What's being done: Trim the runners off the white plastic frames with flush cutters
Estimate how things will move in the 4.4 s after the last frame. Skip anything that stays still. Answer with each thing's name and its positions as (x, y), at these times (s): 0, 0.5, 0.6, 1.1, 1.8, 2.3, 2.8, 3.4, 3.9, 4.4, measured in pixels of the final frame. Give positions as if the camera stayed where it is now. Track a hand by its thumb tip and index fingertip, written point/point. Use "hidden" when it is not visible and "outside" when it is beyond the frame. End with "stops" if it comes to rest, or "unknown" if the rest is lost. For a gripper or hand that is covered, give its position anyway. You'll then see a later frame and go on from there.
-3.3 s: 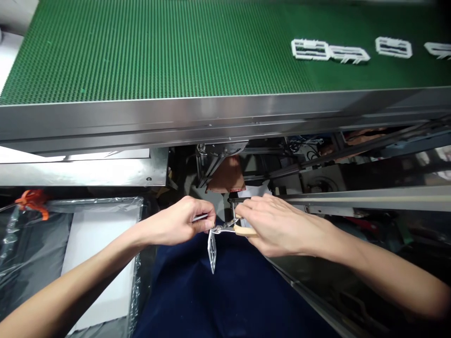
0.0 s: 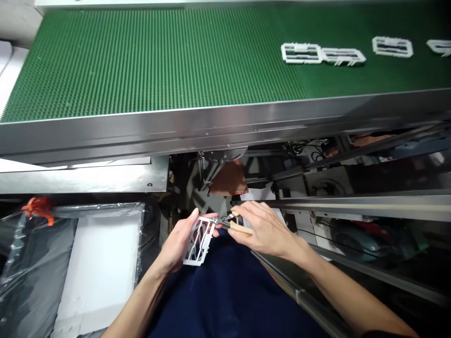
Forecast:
flush cutters with tan handles: (232, 223) (235, 229) (235, 230) (241, 218) (222, 218) (220, 220) (222, 218) (233, 229) (234, 225) (234, 220)
white plastic frame: (200, 240) (202, 248) (200, 250) (197, 242) (193, 222) (193, 225) (195, 227) (227, 211) (227, 209) (226, 207)
white plastic frame: (196, 241) (198, 248) (196, 250) (196, 247) (192, 230) (192, 232) (190, 229) (199, 230) (200, 228) (201, 223)
left hand: (200, 210)/(217, 216) (204, 218)/(219, 224) (203, 219)/(219, 225) (195, 213)/(210, 214) (180, 201)/(191, 197) (181, 202)/(192, 198) (177, 200)/(193, 196) (212, 200)/(213, 198) (213, 199)/(215, 197) (197, 190)/(210, 193)
right hand: (235, 229)/(233, 215) (238, 235)/(238, 224) (238, 235)/(239, 225) (233, 230)/(240, 229) (209, 233)/(211, 231) (207, 236)/(211, 233) (209, 236)/(213, 230) (229, 231)/(223, 224) (226, 224)/(219, 219) (227, 225)/(226, 221)

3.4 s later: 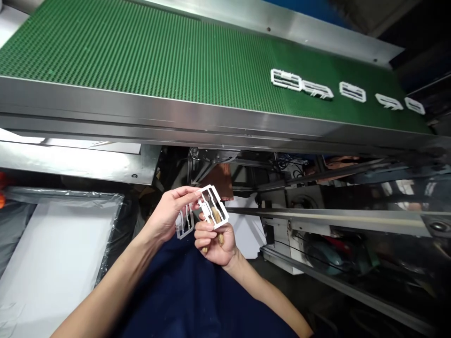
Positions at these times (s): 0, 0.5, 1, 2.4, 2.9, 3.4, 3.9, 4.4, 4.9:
flush cutters with tan handles: (218, 225) (219, 222) (220, 216) hidden (279, 210) (230, 193) (226, 199) (213, 227) (225, 235)
white plastic frame: (214, 207) (214, 205) (213, 203) hidden hidden (147, 230) hidden hidden hidden
white plastic frame: (185, 222) (186, 220) (186, 216) hidden hidden (147, 230) hidden hidden hidden
white plastic frame: (286, 80) (286, 80) (286, 80) hidden hidden (195, 208) (194, 214) (194, 254) (198, 256)
left hand: (201, 193)/(203, 192) (202, 193)/(204, 192) (188, 184)/(199, 188) unknown

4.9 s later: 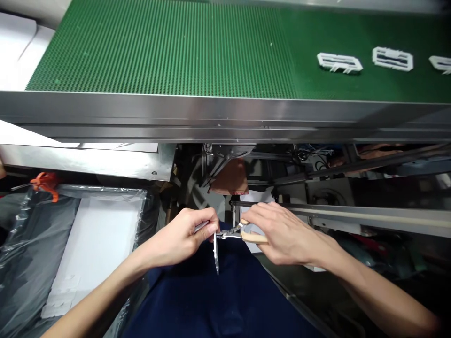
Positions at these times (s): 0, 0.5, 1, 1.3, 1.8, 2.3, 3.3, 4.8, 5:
flush cutters with tan handles: (242, 233) (245, 233) (247, 229) (261, 219) (245, 221) (246, 222) (243, 210) (224, 211) (223, 206)
white plastic frame: hidden hidden hidden hidden (205, 229) (206, 233) (197, 228) (190, 222) (195, 219)
white plastic frame: hidden hidden hidden hidden (205, 229) (206, 233) (197, 228) (190, 222) (195, 219)
white plastic frame: (216, 252) (219, 251) (220, 251) (219, 241) (206, 228) (208, 233) (204, 214) (198, 207) (206, 202)
left hand: (219, 226)/(213, 238) (225, 224)/(217, 235) (227, 220)/(221, 231) (228, 230)/(228, 220) (210, 202)/(226, 211) (213, 207)/(227, 222) (205, 193)/(220, 196) (196, 187)/(207, 186) (208, 186)/(208, 185)
right hand: (259, 237)/(247, 229) (272, 236)/(256, 229) (269, 229)/(270, 232) (265, 224)/(271, 229) (251, 225)/(247, 216) (251, 225)/(248, 219) (235, 219)/(236, 221) (209, 220)/(216, 215) (208, 215)/(215, 210)

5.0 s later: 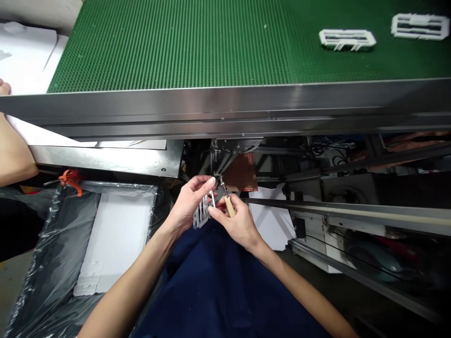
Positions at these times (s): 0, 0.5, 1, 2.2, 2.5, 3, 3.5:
flush cutters with tan handles: (228, 202) (251, 202) (251, 204) (212, 208) (180, 201) (139, 170) (137, 170)
white plastic frame: (201, 214) (196, 218) (195, 217) (197, 205) (163, 204) (53, 139) (41, 95)
white plastic frame: (201, 214) (196, 218) (195, 217) (197, 205) (163, 204) (53, 139) (41, 95)
white plastic frame: (212, 197) (239, 199) (237, 200) (198, 204) (165, 203) (53, 139) (41, 95)
left hand: (213, 181)/(214, 180) (214, 194)/(210, 184) (215, 193)/(211, 194) (181, 178)/(195, 181) (154, 197)/(166, 190) (64, 135)/(56, 137) (52, 97)/(36, 94)
right hand: (214, 210)/(221, 205) (255, 200)/(237, 204) (253, 201)/(236, 206) (196, 218)/(205, 205) (163, 217)/(173, 203) (139, 177)/(137, 165) (138, 175)/(133, 161)

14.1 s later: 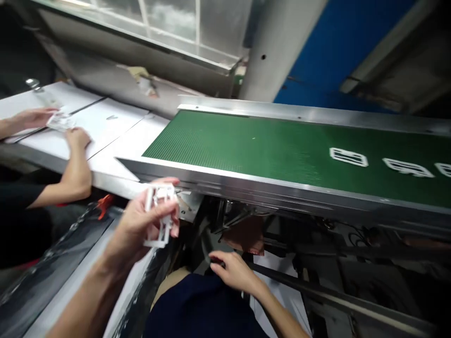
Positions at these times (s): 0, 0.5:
flush cutters with tan handles: (214, 258) (182, 198)
white plastic frame: (159, 215) (154, 271)
left hand: (183, 201)/(182, 186) (118, 262)/(144, 247)
right hand: (213, 263)/(208, 254) (174, 210)/(181, 190)

